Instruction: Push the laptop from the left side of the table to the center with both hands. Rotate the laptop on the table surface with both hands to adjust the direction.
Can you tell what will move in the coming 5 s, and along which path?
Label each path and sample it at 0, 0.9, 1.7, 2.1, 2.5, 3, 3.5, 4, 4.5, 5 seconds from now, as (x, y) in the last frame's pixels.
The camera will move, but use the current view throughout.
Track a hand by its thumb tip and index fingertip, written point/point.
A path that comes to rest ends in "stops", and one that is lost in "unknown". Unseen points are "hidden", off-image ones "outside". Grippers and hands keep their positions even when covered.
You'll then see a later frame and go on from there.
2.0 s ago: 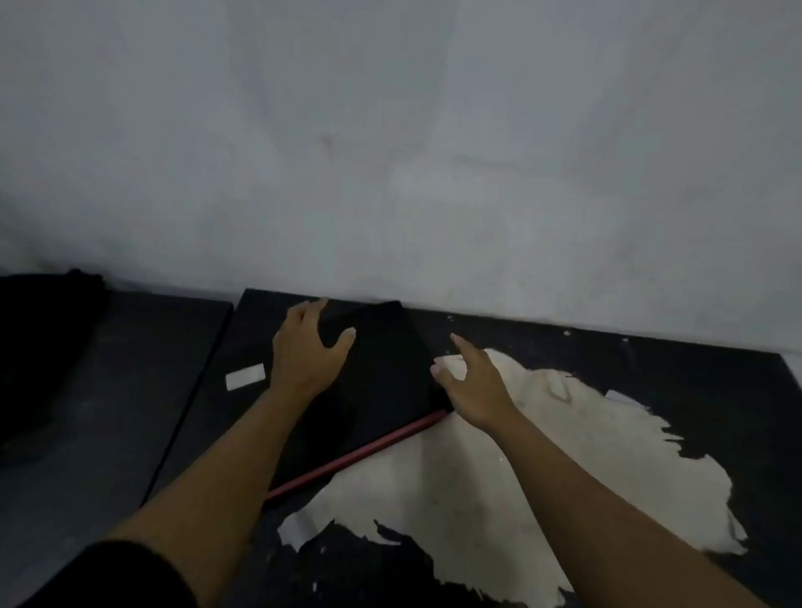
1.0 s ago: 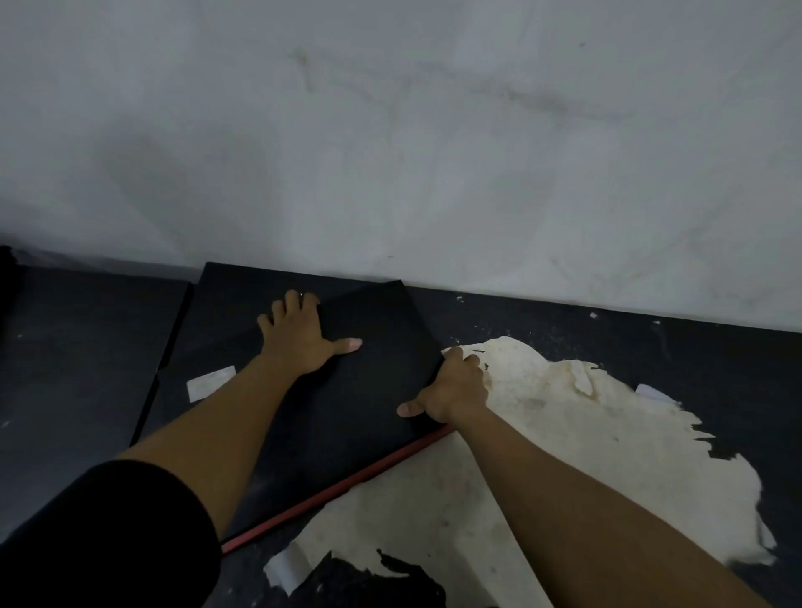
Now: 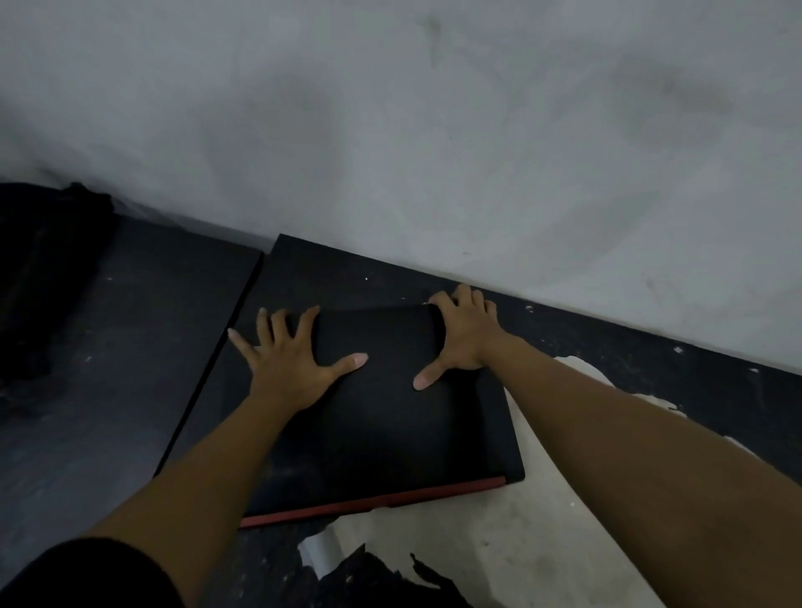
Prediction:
black laptop with red hinge strip: (366, 407) (414, 463) (411, 475) (439, 487) (438, 486) (460, 487) (516, 503) (527, 490) (509, 497) (513, 509)
left hand: (362, 353)/(314, 306) (423, 419)/(403, 350) (360, 396)/(270, 378) (409, 395)/(325, 354) (407, 396)/(346, 350) (355, 402)/(317, 418) (399, 386)/(385, 382) (430, 353)/(417, 348) (460, 342)/(450, 335) (460, 420)/(424, 386)
right hand: (414, 388)/(428, 302) (460, 470)/(507, 400) (426, 472)/(468, 386) (454, 489)/(508, 413) (403, 363)/(430, 350) (457, 352)/(479, 345) (515, 389)/(539, 346) (480, 376)/(463, 325) (486, 412)/(468, 332) (496, 411)/(480, 338)

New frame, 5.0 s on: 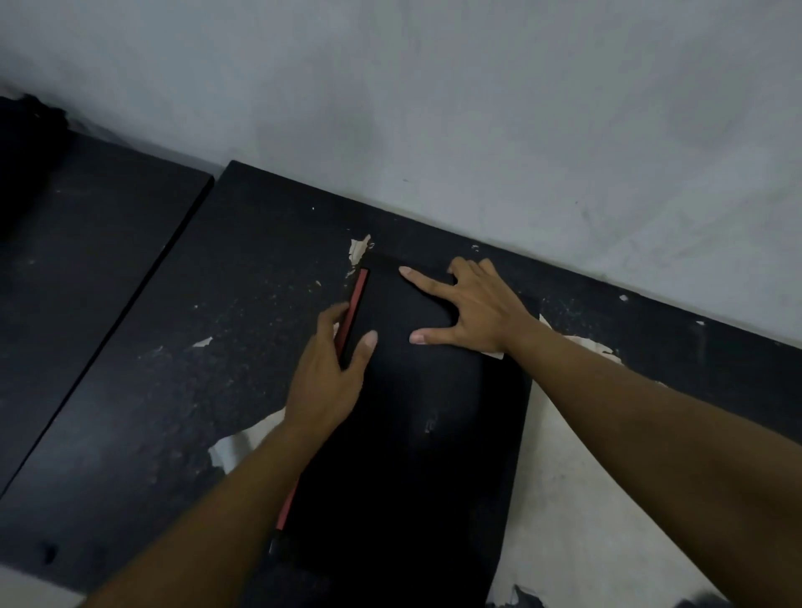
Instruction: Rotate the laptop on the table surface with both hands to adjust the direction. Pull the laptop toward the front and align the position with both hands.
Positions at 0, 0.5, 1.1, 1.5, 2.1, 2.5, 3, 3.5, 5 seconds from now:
black laptop with red hinge strip: (416, 420) (446, 420) (499, 439) (507, 438) (504, 443) (515, 450) (510, 420) (505, 407) (474, 439)
left hand: (373, 333)/(345, 303) (404, 349)/(387, 318) (506, 357)/(483, 324) (513, 351)/(499, 325) (481, 377)/(433, 350) (455, 374)/(405, 384) (458, 332)/(412, 328) (465, 311)/(428, 296) (422, 415)/(387, 338)
right hand: (413, 329)/(407, 261) (471, 332)/(477, 268) (563, 373)/(593, 320) (519, 340)/(501, 320) (503, 329)/(507, 337) (524, 331)/(524, 336) (583, 387)/(632, 339) (578, 408)/(652, 358) (562, 430)/(619, 384)

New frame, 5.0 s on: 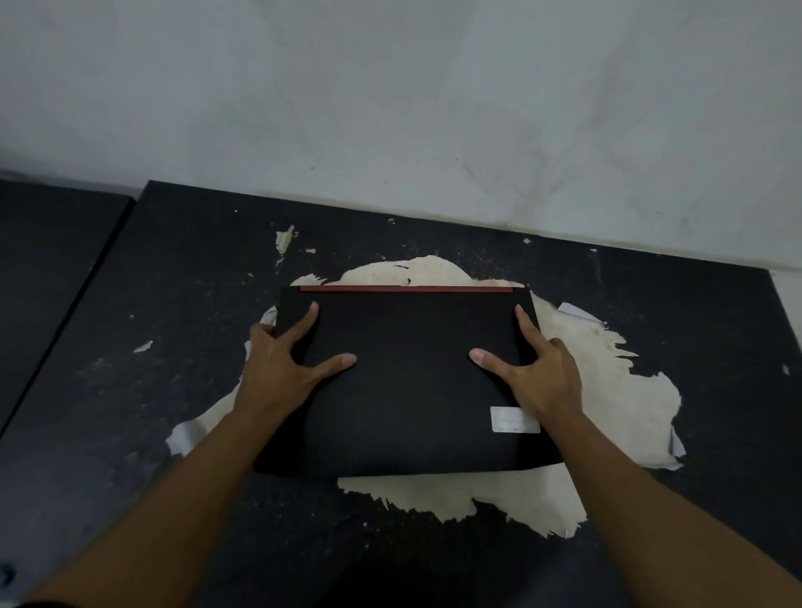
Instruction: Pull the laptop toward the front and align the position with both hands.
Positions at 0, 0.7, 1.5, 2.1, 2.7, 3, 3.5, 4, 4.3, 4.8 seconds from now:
black laptop with red hinge strip: (407, 374) (361, 393) (353, 489) (363, 527) (371, 516) (373, 511) (372, 516) (369, 514) stops
left hand: (353, 358)/(315, 303) (312, 375)/(274, 314) (296, 499)/(244, 411) (309, 541)/(258, 450) (314, 532)/(272, 443) (316, 530)/(271, 443) (315, 547)/(273, 443) (316, 541)/(267, 442) (313, 525)/(262, 450) (312, 551)/(265, 456)
right hand: (478, 347)/(524, 304) (430, 381)/(480, 331) (426, 499)/(477, 425) (436, 549)/(490, 476) (453, 527)/(487, 471) (456, 512)/(491, 463) (461, 519)/(497, 472) (463, 513)/(493, 471) stops

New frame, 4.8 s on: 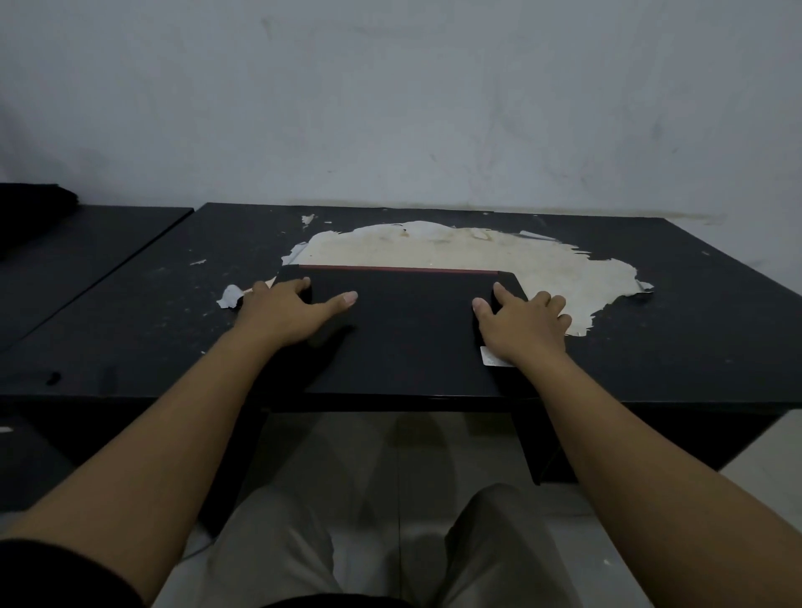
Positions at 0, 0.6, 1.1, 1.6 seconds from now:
left hand: (359, 290)/(310, 276) (330, 411)/(316, 339) stops
right hand: (481, 298)/(500, 283) (494, 419)/(497, 336) stops

